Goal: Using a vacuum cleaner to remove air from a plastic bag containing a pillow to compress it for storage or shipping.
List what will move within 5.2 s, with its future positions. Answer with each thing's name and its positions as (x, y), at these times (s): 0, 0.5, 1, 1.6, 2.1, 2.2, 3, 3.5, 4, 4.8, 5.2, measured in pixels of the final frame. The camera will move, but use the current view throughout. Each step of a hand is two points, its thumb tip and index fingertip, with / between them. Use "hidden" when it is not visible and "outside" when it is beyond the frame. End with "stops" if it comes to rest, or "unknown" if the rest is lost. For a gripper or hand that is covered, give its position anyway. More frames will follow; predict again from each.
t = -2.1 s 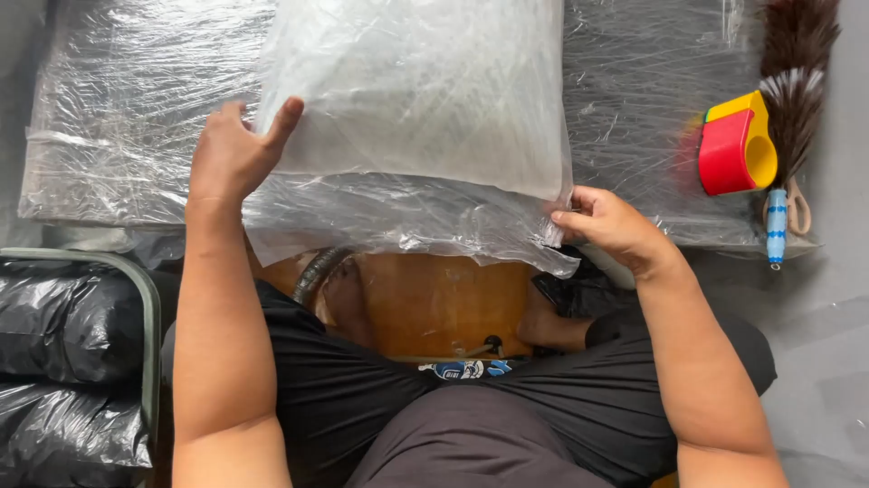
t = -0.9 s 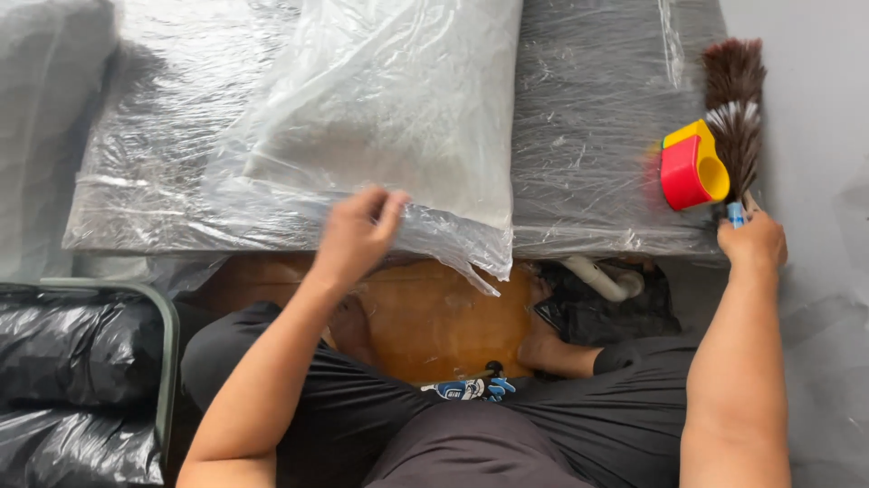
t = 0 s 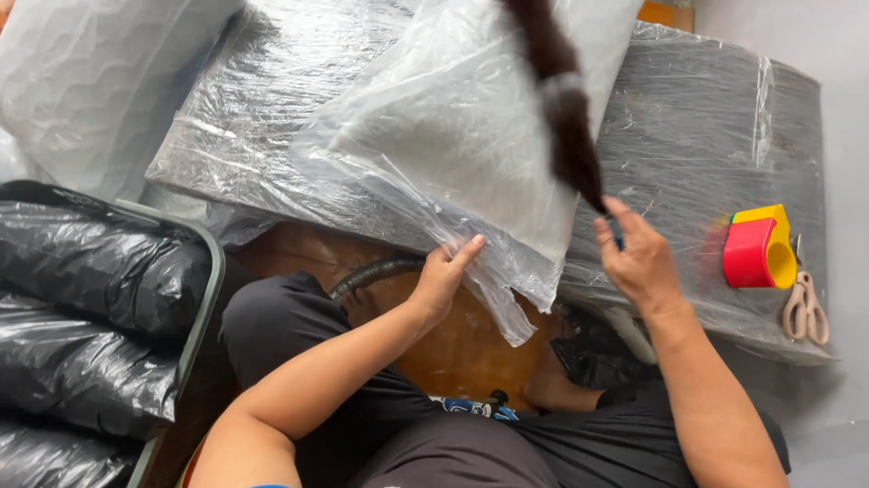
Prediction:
white pillow in clear plastic bag: (468, 136) (483, 111) (474, 127) (490, 131) (456, 114) (449, 122) (452, 129) (467, 127) (468, 118) (512, 116) (466, 75)
brown feather duster with blue handle: (566, 108) (478, 144) (498, 45) (512, 107) (433, 275) (451, 201) (445, 227) (497, 78) (624, 90) (750, 57) (806, 49)
left hand: (485, 236)/(483, 250) (505, 256)/(481, 262) (499, 275)/(496, 289) (413, 253)/(389, 281) (252, 99)/(272, 108) (225, 106)/(243, 108) (233, 115)/(246, 110) (418, 153)/(401, 129) (400, 131)/(359, 96) (456, 176)/(464, 138) (410, 149)/(383, 115)
right hand: (600, 222)/(603, 203) (578, 223)/(578, 210) (586, 166)/(591, 144) (622, 172)/(624, 162) (537, 286)/(547, 275) (571, 265)/(574, 253) (569, 278)/(566, 262) (592, 173)/(605, 171) (568, 143)/(561, 164) (633, 119)/(656, 127) (714, 88)/(712, 89)

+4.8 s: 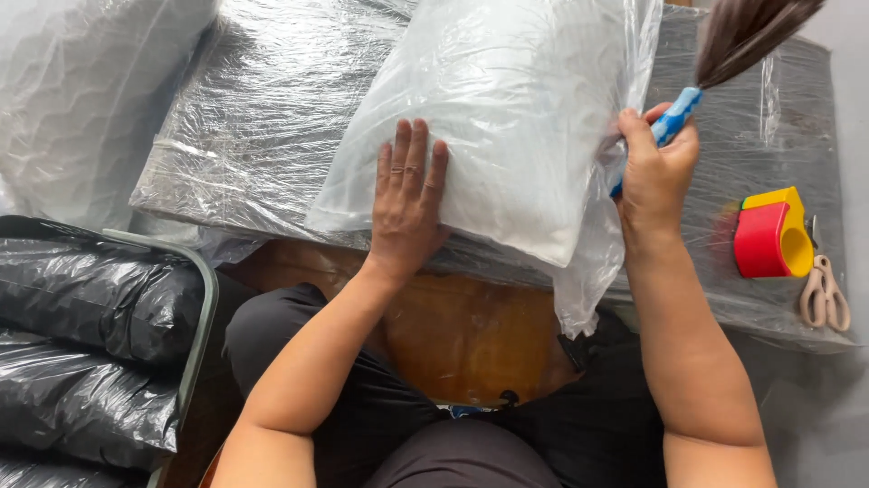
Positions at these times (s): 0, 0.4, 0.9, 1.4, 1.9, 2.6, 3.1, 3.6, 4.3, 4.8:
white pillow in clear plastic bag: (496, 115) (444, 76) (282, 72) (267, 70) (459, 104) (464, 116) (481, 103) (482, 109) (472, 121) (473, 113)
brown feather duster with blue handle: (740, 38) (792, 30) (751, 53) (681, 49) (652, 43) (503, 92) (390, 150) (403, 110) (733, 44) (705, 52)
left hand: (443, 180)/(445, 142) (393, 155)/(360, 124) (206, 114)/(217, 94) (239, 129)/(231, 114) (340, 129)/(351, 134) (257, 144)/(263, 125) (224, 145)/(243, 140) (198, 149)/(209, 149) (395, 166)/(347, 123) (401, 162)/(346, 126)
right hand: (622, 110)/(648, 117) (700, 76)/(700, 76) (684, 109)/(671, 120) (639, 127)/(634, 157) (641, 149)/(668, 138) (550, 240)/(550, 195) (496, 289)/(481, 238) (495, 269)/(489, 216) (689, 148)/(724, 126) (694, 149)/(723, 112)

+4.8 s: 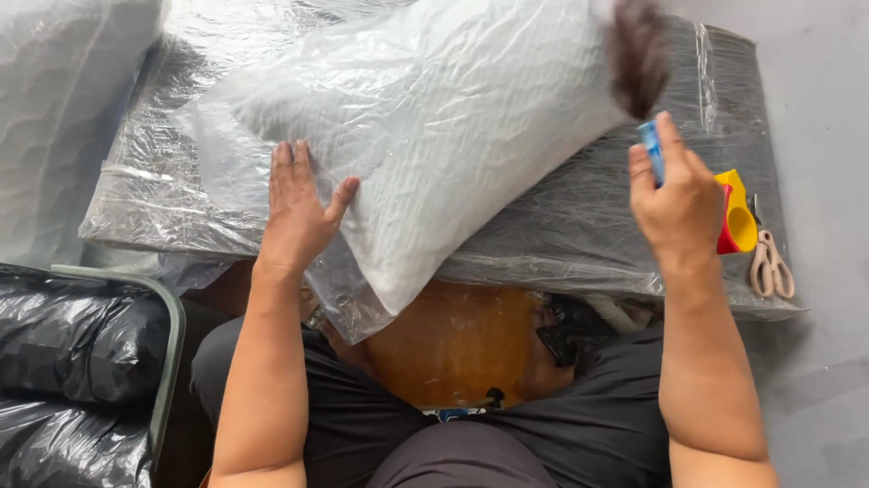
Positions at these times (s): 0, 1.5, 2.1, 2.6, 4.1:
white pillow in clear plastic bag: (428, 129) (412, 139) (411, 145) (414, 138) (431, 111)
brown feather duster with blue handle: (638, 61) (578, 109) (608, 146) (611, 158) (624, 100)
left hand: (359, 182)/(300, 148) (319, 174)/(291, 138) (312, 154)/(277, 134) (321, 154)/(277, 135) (317, 210)/(328, 164)
right hand: (637, 152)/(660, 115) (555, 240)/(572, 243) (547, 249)/(551, 260) (540, 251)/(532, 264) (653, 182)/(655, 171)

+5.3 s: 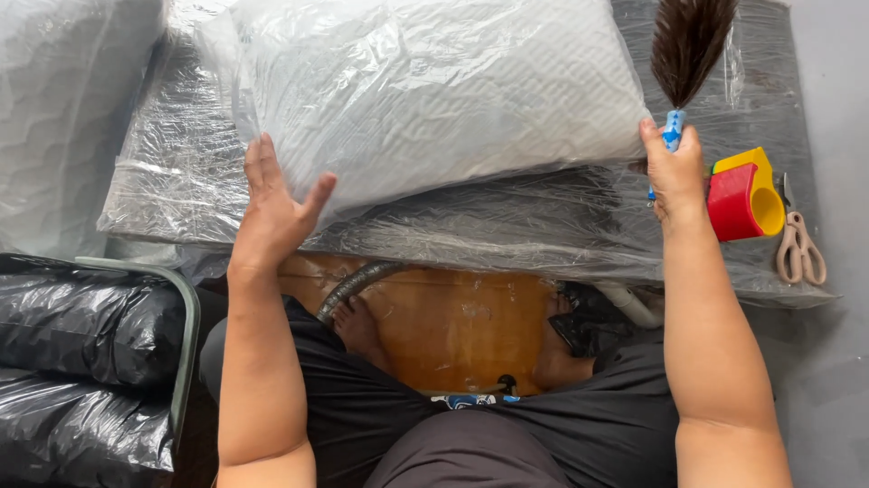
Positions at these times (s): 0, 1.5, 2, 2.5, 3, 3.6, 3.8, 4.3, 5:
white pillow in clear plastic bag: (428, 88) (457, 142) (467, 140) (562, 144) (387, 178) (354, 199) (363, 200) (368, 216) (357, 193)
brown feather duster with blue handle: (690, 47) (523, 45) (633, 49) outside (439, 27) (373, 181) (347, 290) (521, 117) (583, 13)
left hand: (334, 179)/(263, 140) (306, 151)/(272, 147) (329, 150)/(303, 156) (413, 199)/(420, 204) (434, 260)/(459, 238) (386, 382)/(381, 329) (352, 378)/(364, 340) (343, 382)/(372, 353) (338, 336)/(310, 302)
right hand: (643, 119)/(655, 137) (550, 165)/(567, 173) (579, 155)/(576, 165) (683, 81)/(694, 97) (516, 110)/(526, 101) (508, 279)/(486, 239) (519, 313)/(491, 287) (610, 212)/(611, 197) (622, 61)/(629, 40)

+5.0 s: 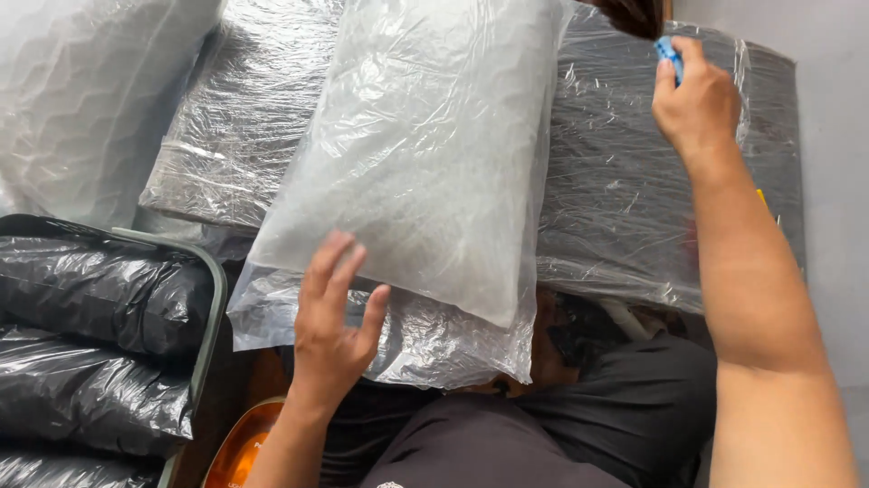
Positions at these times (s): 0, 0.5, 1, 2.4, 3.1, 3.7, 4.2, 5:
white pillow in clear plastic bag: (421, 156) (422, 181) (414, 186) (428, 165) (434, 158) (430, 185) (436, 157) (433, 157)
brown feather duster with blue handle: (635, 16) (436, 11) (417, 74) (573, 67) (481, 167) (597, 155) (760, 131) (816, 175)
left hand: (385, 292)/(365, 255) (346, 270)/(295, 233) (261, 262)/(270, 261) (322, 229)/(294, 210) (315, 231)/(293, 215) (311, 231)/(300, 216) (304, 224)/(294, 209) (328, 211)/(307, 216)
right hand: (667, 66)/(676, 47) (519, 26)/(522, 0) (538, 145)/(537, 115) (609, 149)/(623, 146) (596, 236)/(601, 225) (622, 302)/(624, 295) (749, 228)/(760, 217) (570, 240)/(562, 230)

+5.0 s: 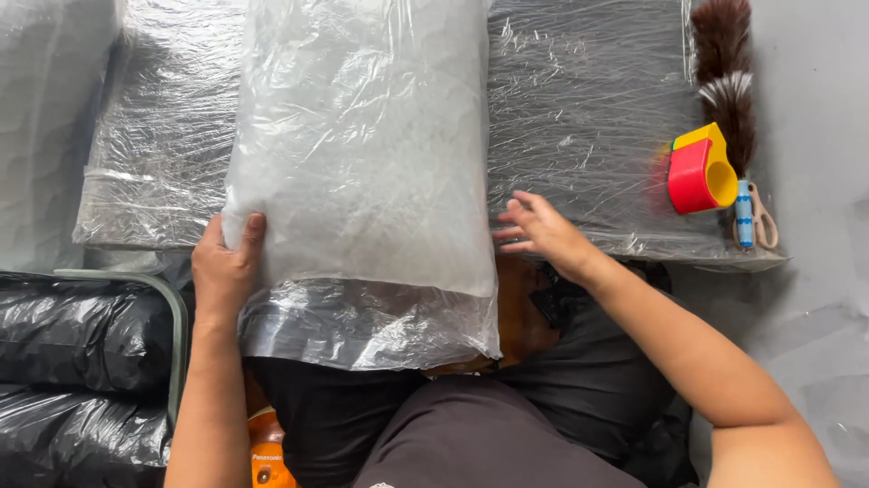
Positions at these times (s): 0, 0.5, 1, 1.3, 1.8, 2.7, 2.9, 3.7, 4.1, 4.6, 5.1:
white pillow in clear plastic bag: (364, 142) (407, 80) (398, 116) (394, 125) (393, 140) stops
vacuum hose with gray nozzle: (601, 278) (601, 278) (601, 278) (601, 278) (601, 278) (599, 263) (576, 283) (550, 264) (551, 247) (533, 244) (540, 233)
left hand: (262, 217)/(247, 224) (310, 54)/(289, 81) (292, 141)/(283, 171) (269, 160)/(257, 177) (289, 203)/(281, 208) (502, 231)/(495, 237) (503, 228)/(493, 240) (517, 214)/(510, 231) (519, 218)/(509, 230) (521, 224)/(518, 232) (520, 224)/(518, 228)
right hand: (520, 206)/(515, 195) (515, 77)/(508, 95) (514, 191)/(516, 196) (531, 208)/(530, 207) (546, 230)/(548, 239) (592, 281)/(615, 270) (575, 307)/(593, 288) (539, 284)/(554, 266) (541, 268)/(562, 211) (533, 256)/(544, 197) (543, 244)/(534, 203)

